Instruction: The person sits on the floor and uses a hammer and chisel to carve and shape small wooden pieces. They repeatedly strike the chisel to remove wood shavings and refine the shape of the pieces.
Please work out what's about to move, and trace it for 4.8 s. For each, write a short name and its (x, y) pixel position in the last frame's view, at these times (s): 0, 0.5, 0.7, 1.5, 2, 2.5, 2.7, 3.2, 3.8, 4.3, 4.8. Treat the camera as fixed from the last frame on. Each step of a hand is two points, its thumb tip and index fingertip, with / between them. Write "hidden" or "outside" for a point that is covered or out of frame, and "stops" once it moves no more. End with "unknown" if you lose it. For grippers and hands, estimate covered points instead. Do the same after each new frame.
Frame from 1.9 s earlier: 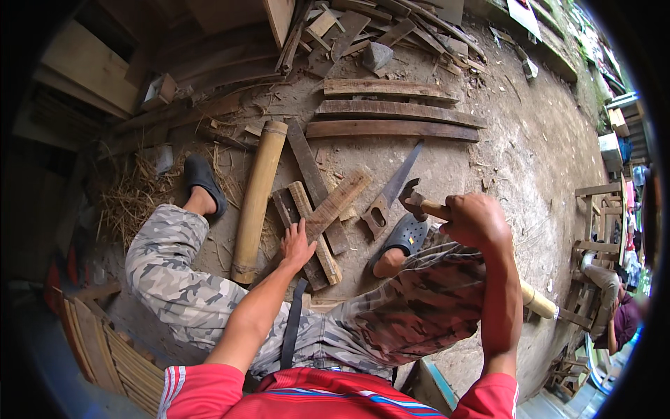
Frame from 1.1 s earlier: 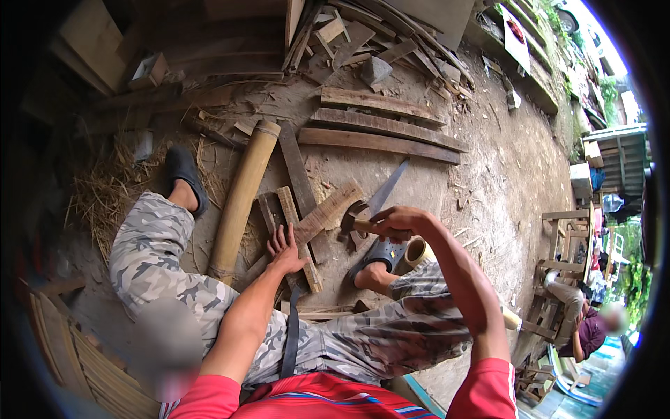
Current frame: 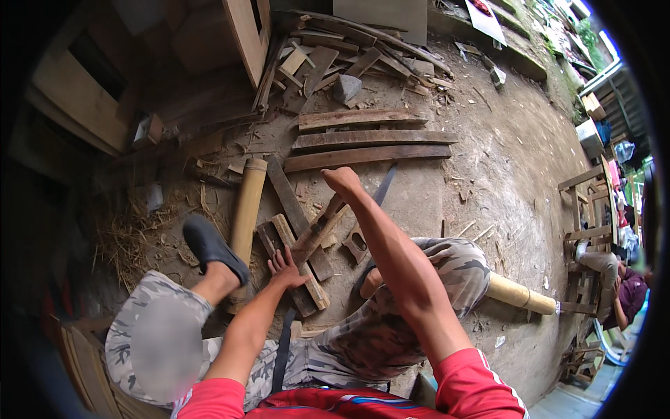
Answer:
claw hammer with wooden handle: (333, 206) (331, 203) (341, 206) (337, 220) (334, 220) (338, 220) (329, 223) (325, 222) stops
brown wooden plank with a nail: (308, 242) hidden hidden hidden (302, 255) stops
left hand: (308, 278)/(286, 246) (352, 207)/(346, 203) (346, 212)/(340, 211) (342, 219)/(341, 217) (344, 217)/(341, 218) (341, 221)/(340, 214) (340, 219)/(337, 219) (338, 217)/(336, 220) (334, 223)/(331, 223) (338, 222)/(337, 222) (334, 221)/(335, 218)
right hand: (323, 173)/(333, 181) (320, 166)/(324, 171) (341, 153)/(332, 161) (336, 159)/(330, 146) (370, 141)/(364, 119) (387, 147)/(388, 128) (361, 156)/(357, 131) (356, 151)/(350, 127) (336, 164)/(329, 145) (354, 155)/(351, 129) (300, 189)/(293, 164)

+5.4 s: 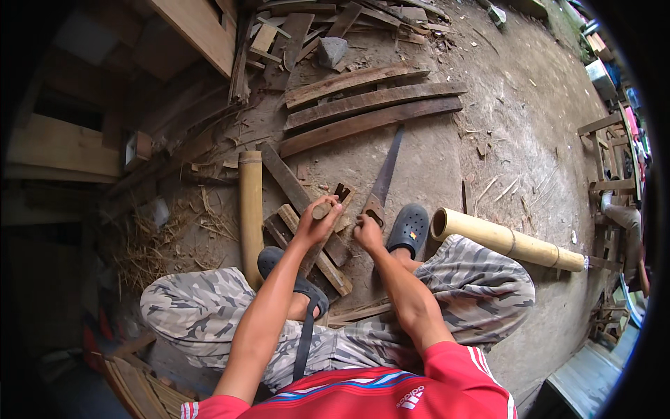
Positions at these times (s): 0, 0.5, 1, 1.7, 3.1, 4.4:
claw hammer with wooden handle: (326, 207) (324, 193) (337, 166) (343, 170) (340, 187) (333, 190)
small pale wood block: (359, 220) (359, 212) (338, 218) (340, 217) hidden (334, 220)
left hand: (340, 206)/(339, 206) (334, 192)/(328, 193) (343, 176)/(335, 179) (353, 177)/(345, 179) (352, 195)/(348, 198) (349, 188)/(346, 196)
right hand: (360, 225)/(359, 215) (354, 216)/(363, 212) (335, 220)/(337, 218) (340, 209)/(343, 212) (354, 116)/(339, 103) (379, 111)/(368, 98)

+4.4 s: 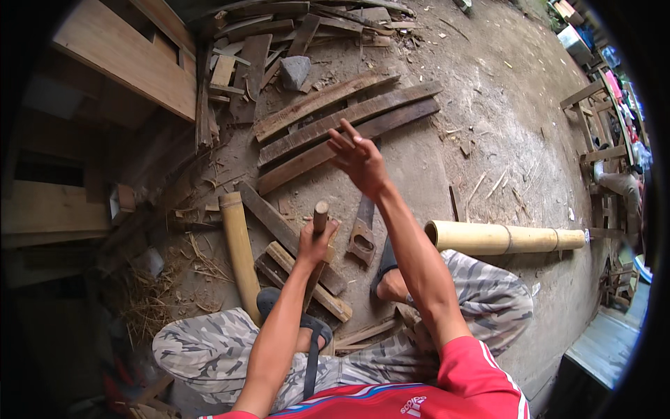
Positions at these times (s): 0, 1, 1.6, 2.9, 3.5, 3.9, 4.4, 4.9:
claw hammer with wooden handle: (319, 224) (318, 208) (309, 222) (326, 221) (314, 231) (327, 229) (334, 230) (310, 233)
thick dark reddish wooden beam: (280, 277) (280, 277) (280, 277) (280, 277) (293, 297) (291, 297) (224, 264) (175, 251)
left hand: (334, 223)/(333, 230) (331, 213)/(318, 209) (318, 225)/(308, 215) (287, 264)/(280, 271) (284, 257)/(268, 266) (282, 253)/(259, 259) (215, 221)/(195, 228) (156, 232)/(144, 238)
right hand: (353, 140)/(340, 124) (350, 200)/(344, 212) (337, 276)/(345, 271) (347, 208)/(344, 206) (309, 212)/(313, 220) (323, 202)/(328, 212) (326, 206)/(330, 217) (294, 210)/(302, 217)

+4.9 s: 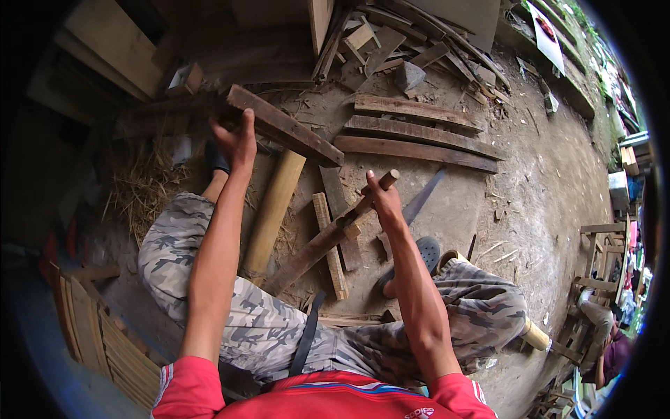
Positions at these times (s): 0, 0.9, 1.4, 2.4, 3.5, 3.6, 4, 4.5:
claw hammer with wooden handle: (366, 201) (381, 203) (370, 193) (364, 192) (366, 194) (368, 194) (363, 197) (362, 194)
thick dark reddish wooden beam: (285, 127) (364, 126) (466, 137) (459, 180) (428, 213) (458, 210) (455, 209) (403, 215)
left hand: (249, 109)/(224, 109) (290, 96)/(283, 91) (366, 218)/(342, 183) (355, 225)/(344, 207) (372, 206)/(363, 211) (374, 204)/(365, 208) (370, 208)/(364, 210) (364, 204)/(361, 203)
right hand: (372, 173)/(368, 185) (406, 184)/(427, 123) (468, 191)/(492, 174) (456, 217)/(475, 209) (429, 234)/(431, 221) (452, 216)/(450, 216) (452, 212)/(446, 212) (429, 220)/(431, 209)

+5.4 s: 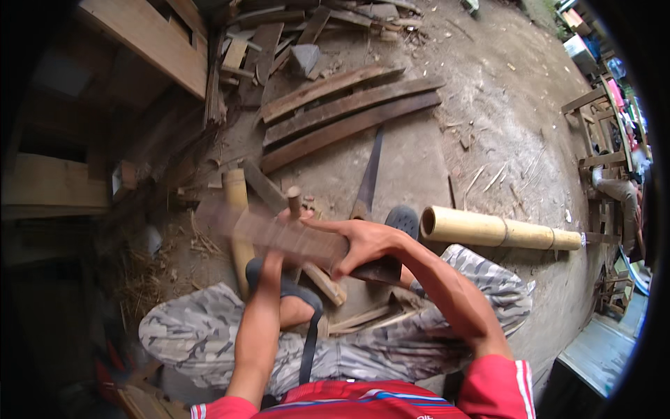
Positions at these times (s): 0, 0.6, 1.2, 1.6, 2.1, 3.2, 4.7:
claw hammer with wooden handle: (294, 206) (302, 200) (304, 198) (302, 200) (307, 198) (305, 206) (289, 220)
thick dark reddish wooden beam: (304, 243) (370, 269) (403, 207) (417, 199) (380, 175) (394, 180) (338, 209)
left hand: (310, 210)/(309, 217) (315, 207)/(314, 205) (315, 205)/(314, 203) (315, 205)/(313, 203) (321, 210)/(313, 208) (289, 214)/(289, 208) (311, 262)/(295, 258)
right hand: (342, 196)/(337, 173) (359, 245)/(358, 256) (404, 205)/(380, 200) (435, 197)/(410, 191) (379, 179)/(367, 180) (382, 191)/(408, 190) (297, 165)/(300, 159)

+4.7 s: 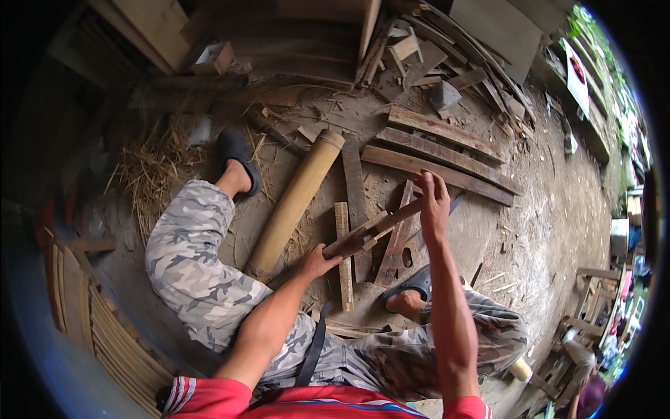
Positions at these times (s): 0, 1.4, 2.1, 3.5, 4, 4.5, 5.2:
claw hammer with wooden handle: (396, 218) (412, 255) (384, 286) (456, 281) (463, 267) (487, 229) (463, 277)
brown wooden plank with a nail: (331, 252) (346, 254) (331, 240) (333, 230) (343, 237) (350, 243) (346, 245)
left hand: (342, 258)/(324, 245) (345, 272)/(327, 258) (330, 255)/(311, 243) (320, 240)/(323, 258) (327, 241)/(333, 257) (323, 229)/(327, 235) (340, 230)/(323, 246)
right hand: (426, 179)/(421, 175) (426, 259)/(430, 261) (406, 296)/(408, 297) (465, 296)/(465, 296) (467, 284)/(474, 279) (480, 257)/(493, 259) (463, 295)/(472, 288)

